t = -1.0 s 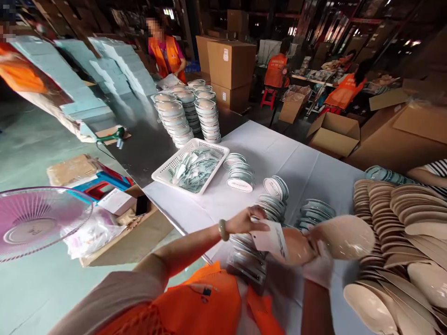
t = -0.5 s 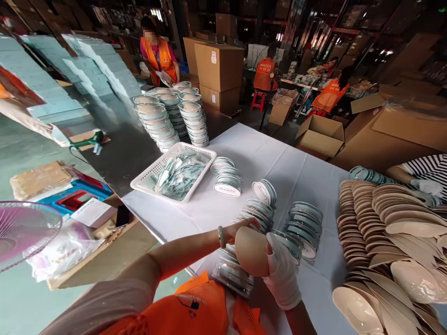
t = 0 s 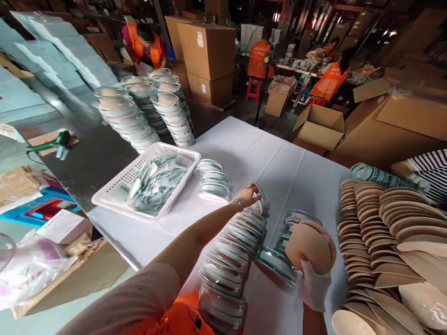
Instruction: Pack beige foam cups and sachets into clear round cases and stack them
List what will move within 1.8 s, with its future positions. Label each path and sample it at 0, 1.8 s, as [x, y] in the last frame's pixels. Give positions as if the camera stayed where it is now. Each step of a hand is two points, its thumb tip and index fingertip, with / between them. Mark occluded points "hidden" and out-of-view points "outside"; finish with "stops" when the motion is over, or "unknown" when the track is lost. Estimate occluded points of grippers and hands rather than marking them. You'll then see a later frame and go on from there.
beige foam cup pair: [309, 247] [256, 209]
left hand: [263, 195]/[261, 194] [259, 209]/[253, 192]
right hand: [303, 253]/[318, 246] [268, 210]/[268, 213]

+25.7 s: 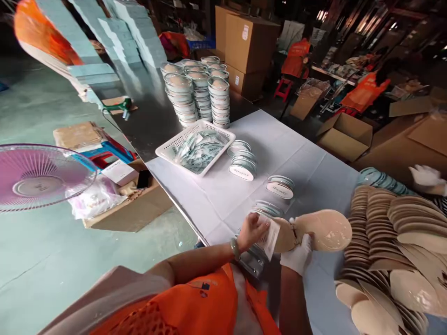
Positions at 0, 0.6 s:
beige foam cup pair: [311, 233] [263, 252]
left hand: [270, 223]/[265, 225] [268, 247]/[268, 225]
right hand: [280, 229]/[282, 221] [266, 261]/[269, 249]

